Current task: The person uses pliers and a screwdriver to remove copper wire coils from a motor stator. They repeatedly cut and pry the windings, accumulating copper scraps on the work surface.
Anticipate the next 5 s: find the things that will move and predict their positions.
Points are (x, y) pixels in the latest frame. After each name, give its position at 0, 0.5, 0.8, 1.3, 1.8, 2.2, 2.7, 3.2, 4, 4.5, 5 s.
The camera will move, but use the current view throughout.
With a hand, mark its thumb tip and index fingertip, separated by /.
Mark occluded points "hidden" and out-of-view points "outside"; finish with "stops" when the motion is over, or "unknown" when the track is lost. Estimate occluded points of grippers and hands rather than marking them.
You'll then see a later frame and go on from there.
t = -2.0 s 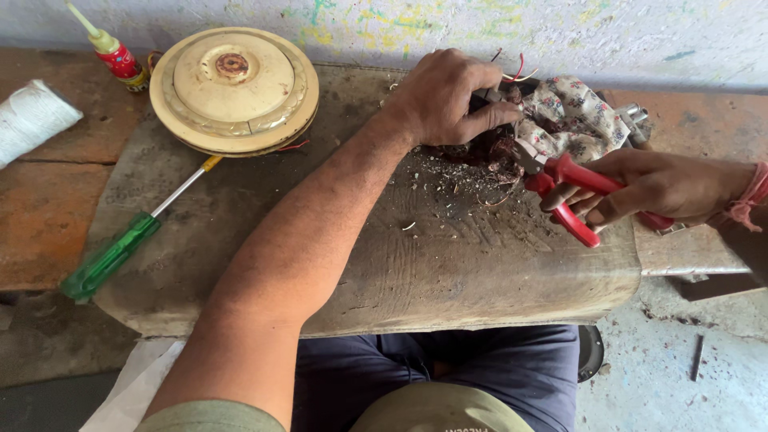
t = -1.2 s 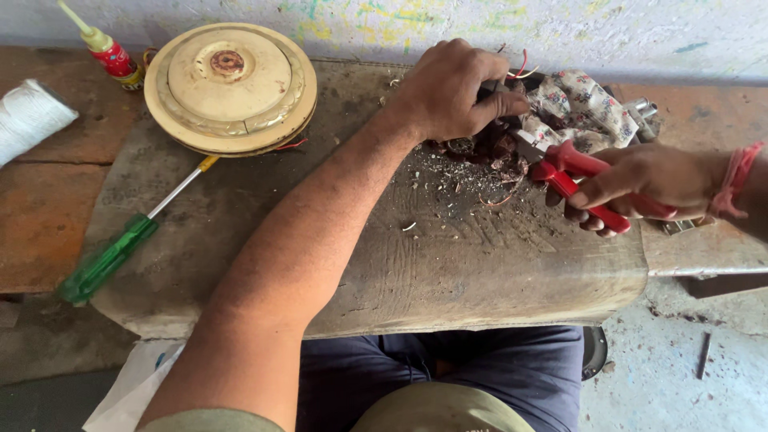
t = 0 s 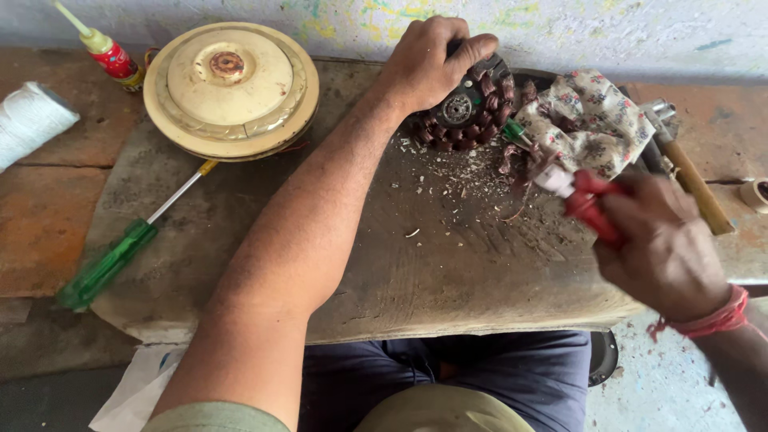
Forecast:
motor stator with copper windings: (462, 103) (462, 102) (458, 110) (473, 128) (456, 119) (470, 112) (467, 108) (466, 110) (477, 112) stops
red-handled pliers: (583, 197) (646, 131) (616, 137) (609, 138) (603, 140) (604, 137) (593, 138) (589, 142) (582, 161) (573, 145) (563, 141)
left hand: (490, 47)/(458, 67) (491, 45)/(482, 48) (494, 91)/(471, 70) (481, 145)/(488, 126) (448, 119)/(465, 100) (498, 98)/(488, 91) (493, 84)/(490, 72) (504, 85)/(486, 77) (507, 92)/(497, 81) (517, 94)/(499, 81) (518, 93)/(501, 81)
right hand: (606, 219)/(594, 206) (634, 173)/(650, 151) (591, 170)/(613, 155) (583, 169)/(605, 151) (581, 172)/(607, 155) (582, 168)/(606, 158) (580, 177)/(623, 155) (575, 177)/(622, 151) (576, 196)/(580, 199) (565, 187)/(568, 153) (548, 191)/(575, 159)

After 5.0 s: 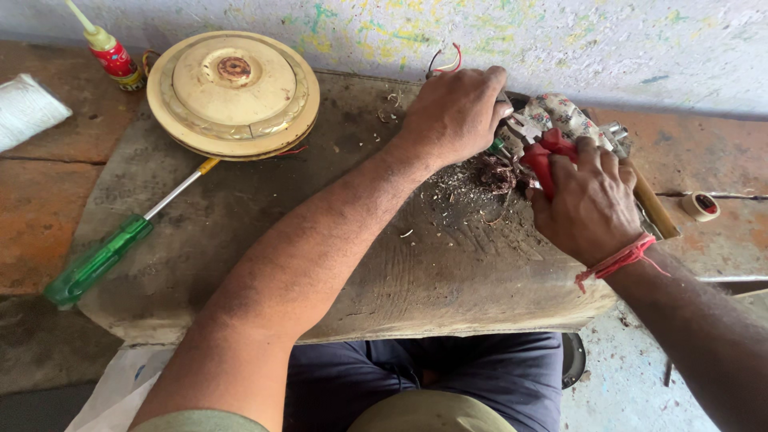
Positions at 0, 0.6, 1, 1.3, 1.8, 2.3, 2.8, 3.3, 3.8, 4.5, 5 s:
motor stator with copper windings: (470, 125) (469, 124) (472, 123) (476, 124) (475, 123) (473, 123) (475, 122) (473, 120) (474, 128) (469, 130) (485, 138)
red-handled pliers: (546, 151) (527, 155) (532, 153) (530, 153) (520, 161) (529, 153) (525, 151) (526, 148) (541, 153) (545, 166) (560, 168)
left hand: (508, 108)/(492, 97) (507, 105)/(490, 97) (508, 106)/(493, 91) (511, 107)/(492, 95) (511, 105)/(495, 91) (511, 104)/(495, 88) (512, 103)/(493, 90) (511, 102)/(492, 88) (513, 105)/(495, 95) (509, 101)/(489, 105) (537, 131)/(511, 126)
right hand: (534, 195)/(556, 168) (524, 204)/(542, 163) (524, 204)/(548, 170) (521, 201)/(544, 175) (521, 213)/(535, 172) (522, 205)/(544, 162) (511, 201)/(536, 171) (520, 196)/(539, 168) (550, 182)/(537, 162) (556, 200)/(544, 174) (559, 202)/(566, 191)

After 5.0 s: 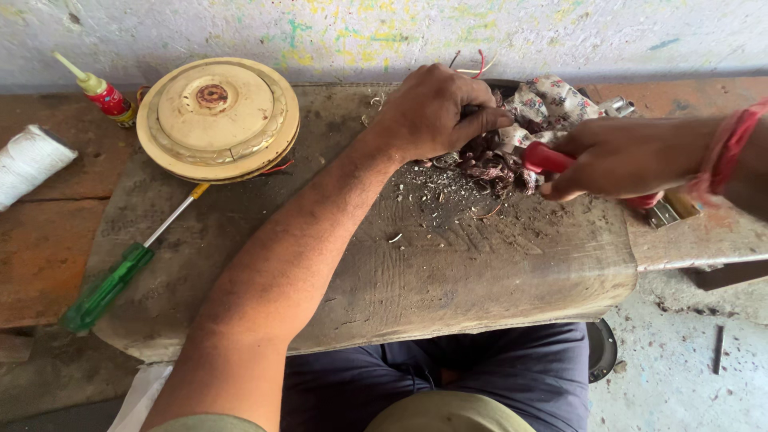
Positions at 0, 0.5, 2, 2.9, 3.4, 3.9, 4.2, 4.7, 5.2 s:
red-handled pliers: (550, 158) (538, 152) (542, 165) (560, 174) (540, 165) (534, 153) (547, 174) (561, 175) (558, 172)
left hand: (511, 125)/(490, 121) (489, 113)/(472, 105) (500, 126)/(475, 119) (501, 130)/(471, 120) (496, 115)/(459, 109) (494, 116)/(461, 110) (494, 124)/(463, 113) (497, 126)/(466, 116) (499, 136)/(467, 122)
right hand: (549, 194)/(561, 181) (537, 164)/(545, 149) (554, 189)/(558, 163) (580, 190)/(576, 182) (533, 208)/(553, 196) (543, 160)/(545, 143) (558, 216)/(542, 196) (580, 202)/(559, 183) (579, 201)/(575, 187)

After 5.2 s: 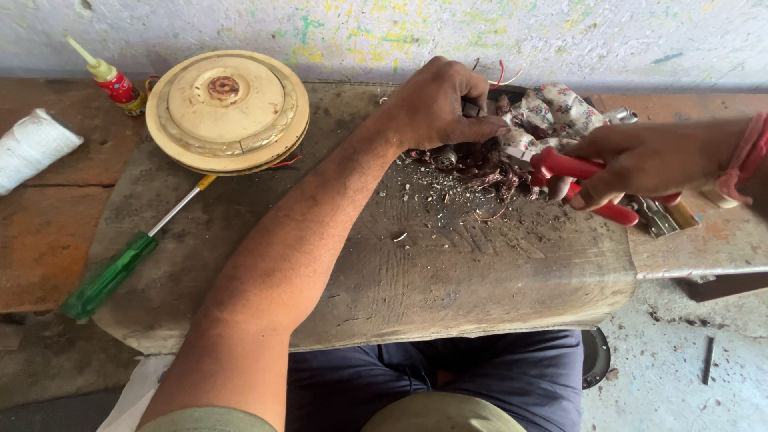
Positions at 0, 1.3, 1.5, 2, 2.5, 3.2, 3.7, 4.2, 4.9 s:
motor stator with copper windings: (458, 139) (453, 132) (458, 136) (454, 133) (450, 127) (442, 125) (443, 123) (440, 122) (433, 116)
red-handled pliers: (562, 173) (538, 158) (549, 162) (522, 174) (576, 136) (636, 151) stops
green-handled screwdriver: hidden hidden hidden hidden (505, 146) (490, 117) (574, 41) (606, 44) (601, 53)
left hand: (504, 135)/(472, 122) (495, 111)/(460, 106) (500, 122)/(463, 113) (495, 124)/(464, 106) (484, 97)/(450, 88) (466, 96)/(475, 95) (468, 101)/(471, 103) (459, 87)/(462, 93) (456, 69)/(449, 85)
right hand: (581, 203)/(576, 189) (546, 190)/(559, 185) (551, 183)/(547, 186) (540, 189)/(552, 164) (570, 155)/(577, 139) (481, 134)/(486, 119) (551, 71)/(567, 58) (579, 56)/(585, 53) (558, 70)/(584, 51)

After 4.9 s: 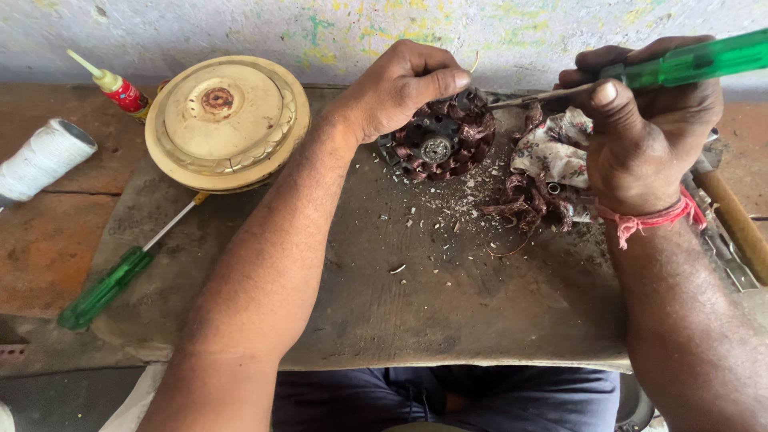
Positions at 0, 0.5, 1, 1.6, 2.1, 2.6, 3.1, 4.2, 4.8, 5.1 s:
motor stator with copper windings: (439, 134) (444, 142) (443, 135) (441, 135) (445, 142) (446, 142) (448, 143) (447, 149) (447, 152) (449, 158)
green-handled screwdriver: (648, 74) (625, 65) (638, 99) (601, 130) (624, 68) (648, 89) (623, 75) (582, 85) (634, 124) (643, 108)
left hand: (466, 81)/(462, 96) (480, 109)/(476, 117) (475, 84)/(463, 101) (478, 84)/(456, 105) (483, 99)/(468, 112) (486, 94)/(478, 102) (488, 97)/(480, 105) (492, 119)/(483, 121) (495, 134)/(484, 125) (502, 142)/(484, 131)
right hand: (595, 87)/(636, 59) (616, 62)/(621, 52) (574, 109)/(613, 87) (554, 133)/(585, 109) (605, 67)/(609, 63) (619, 78)/(635, 61) (618, 70)/(616, 65) (602, 68)/(581, 81) (598, 121)/(593, 111) (647, 99)/(628, 101)

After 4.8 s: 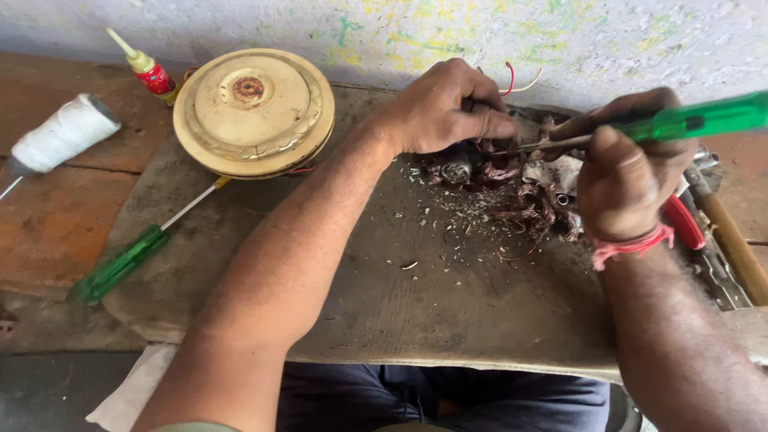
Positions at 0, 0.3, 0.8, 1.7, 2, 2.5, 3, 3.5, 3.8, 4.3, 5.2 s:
motor stator with copper windings: (464, 151) (466, 156) (492, 138) (460, 186) (459, 184) (458, 181) (454, 178) (453, 177) (456, 175) (456, 174) (449, 175)
red-handled pliers: (682, 218) (682, 218) (682, 218) (674, 245) (676, 239) (742, 273) (584, 364) (528, 380) (498, 387) (502, 363) (543, 331)
green-handled screwdriver: (648, 127) (654, 116) (540, 130) (518, 150) stops
left hand: (512, 136)/(499, 129) (518, 144)/(499, 134) (519, 157)/(499, 131) (475, 236)/(473, 186) (475, 228)/(475, 185) (474, 219)/(475, 182) (467, 195)/(473, 179) (468, 194)/(470, 182) (472, 202)/(474, 182) (474, 202)/(472, 183) (469, 206)/(469, 183)
right hand: (611, 127)/(605, 119) (652, 112)/(634, 113) (527, 154)/(544, 132) (621, 205)/(663, 188) (614, 223)/(646, 202) (717, 187)/(695, 183) (570, 262)/(577, 246) (615, 215)/(579, 188) (629, 205)/(585, 171) (586, 221)/(581, 190) (542, 235)/(557, 241)

